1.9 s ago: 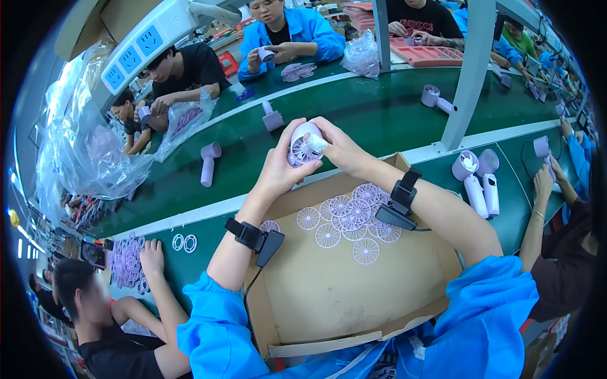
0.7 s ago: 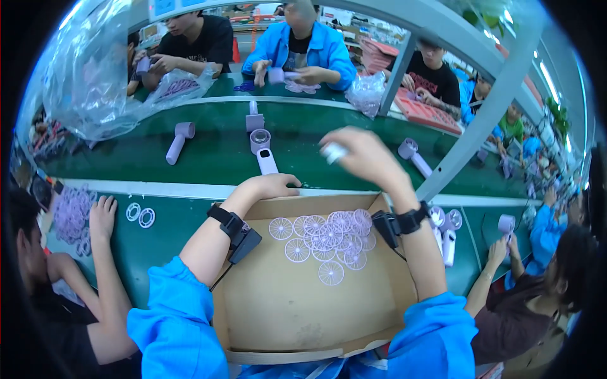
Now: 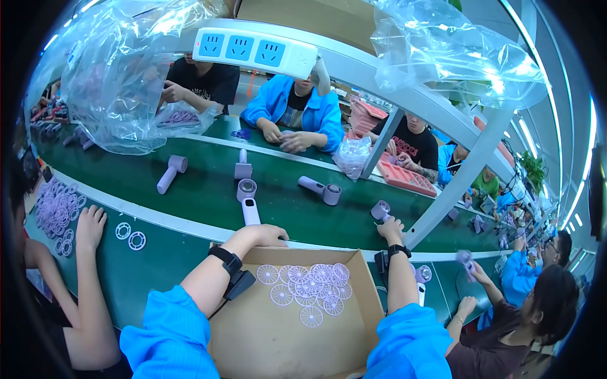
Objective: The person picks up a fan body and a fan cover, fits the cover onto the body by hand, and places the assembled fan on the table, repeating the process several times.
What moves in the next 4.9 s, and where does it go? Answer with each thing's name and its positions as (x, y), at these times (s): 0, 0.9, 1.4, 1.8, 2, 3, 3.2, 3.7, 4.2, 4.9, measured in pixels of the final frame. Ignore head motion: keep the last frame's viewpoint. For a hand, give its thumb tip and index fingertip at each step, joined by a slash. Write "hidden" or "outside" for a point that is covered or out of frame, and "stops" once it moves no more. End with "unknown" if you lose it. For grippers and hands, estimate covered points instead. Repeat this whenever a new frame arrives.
lilac handheld fan body: (383, 216) (268, 206) (257, 205) (261, 201) (274, 203) (266, 192) (262, 193) (277, 208) (276, 209) (274, 213)
round lilac spoked fan cover: hidden hidden hidden (294, 222) (304, 212) (303, 200) (299, 200) stops
left hand: (287, 250)/(286, 239) (284, 197)/(276, 192) (277, 196)/(268, 190) (277, 192)/(265, 180) (295, 204)/(280, 175) (296, 202)/(275, 160) (291, 198)/(268, 162) (291, 214)/(288, 176) (290, 216)/(289, 178) (297, 212)/(297, 178)
right hand: (377, 226)/(391, 218) (284, 295)/(261, 283) (293, 282)/(277, 274) (292, 219)/(289, 214) (305, 204)/(305, 195) (306, 206)/(310, 190) (301, 212)/(301, 194) (298, 214)/(302, 192) (299, 216)/(300, 194) (299, 206)/(305, 180)

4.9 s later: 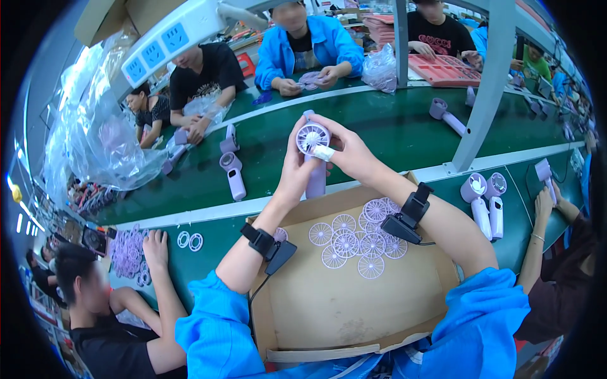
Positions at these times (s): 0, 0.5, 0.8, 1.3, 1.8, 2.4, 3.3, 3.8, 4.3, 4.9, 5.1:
lilac handheld fan body: (314, 159) (311, 160) (311, 161) (286, 162) (269, 153) stops
lilac handheld fan body: (447, 117) (447, 117) (447, 117) (447, 117) (447, 117) (447, 117) (420, 116) (312, 137) (272, 155) stops
left hand: (317, 153)/(304, 118) (308, 144)/(306, 120) (314, 147)/(308, 121) (288, 149)/(273, 136) (326, 189)/(331, 178) (324, 188)/(330, 180) (330, 184)/(333, 175) (325, 149)/(323, 144) (303, 139)/(280, 126) stops
right hand: (315, 146)/(310, 116) (324, 136)/(312, 120) (326, 136)/(312, 124) (323, 165)/(313, 162) (329, 189)/(327, 193) (329, 190)/(329, 194) (425, 132)/(434, 119) (351, 143)/(348, 138) (332, 250)/(303, 244) (352, 240)/(321, 242) (346, 240)/(315, 241)

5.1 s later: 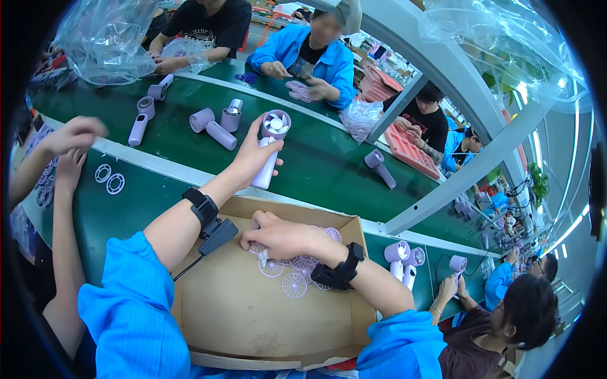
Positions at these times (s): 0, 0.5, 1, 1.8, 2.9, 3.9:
lilac handheld fan body: (270, 147) (271, 147) (281, 144) (275, 142) (292, 156) (296, 162)
round lilac spoked fan cover: (256, 244) (258, 235) (303, 152) (301, 151) (308, 141) (302, 143)
left hand: (283, 146)/(268, 118) (284, 146)/(267, 117) (300, 152)/(282, 107) (295, 144)/(276, 102) (300, 162)/(302, 118) (296, 151)/(298, 124)
right hand: (273, 252)/(244, 241) (267, 236)/(260, 226) (305, 155)/(303, 141) (319, 149)/(299, 139) (302, 156)/(316, 131) (304, 153)/(308, 127)

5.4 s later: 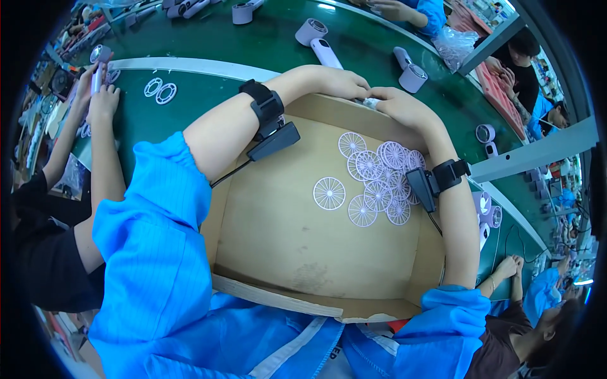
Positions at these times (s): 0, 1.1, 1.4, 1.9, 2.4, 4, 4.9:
left hand: (369, 96)/(365, 95) (362, 97)/(358, 98) (364, 96)/(360, 97) (365, 96)/(361, 98) (360, 95)/(361, 91) (360, 101)/(361, 98) (350, 106)/(354, 102)
right hand: (373, 107)/(363, 100) (368, 106)/(355, 100) (369, 105)/(357, 98) (369, 105)/(358, 98) (374, 65)/(364, 59) (514, 256)/(519, 245) (501, 315)/(508, 308)

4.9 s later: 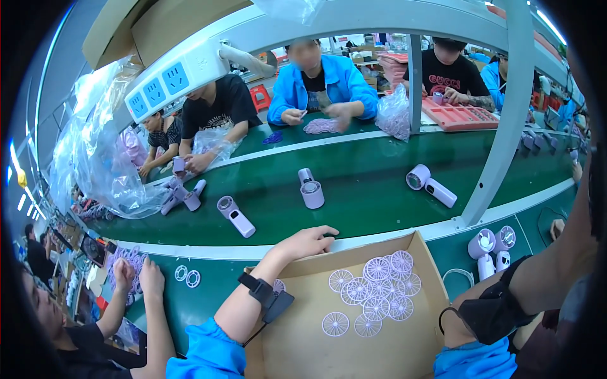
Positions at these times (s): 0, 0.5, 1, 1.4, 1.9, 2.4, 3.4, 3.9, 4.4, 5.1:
left hand: (333, 241)/(336, 234) (332, 237)/(336, 228) (337, 235)/(340, 228) (337, 237)/(340, 230) (332, 238)/(335, 233) (330, 235)/(333, 231) (314, 235)/(318, 231) (318, 235)/(322, 231) (312, 241)/(317, 235) (318, 246)/(324, 235)

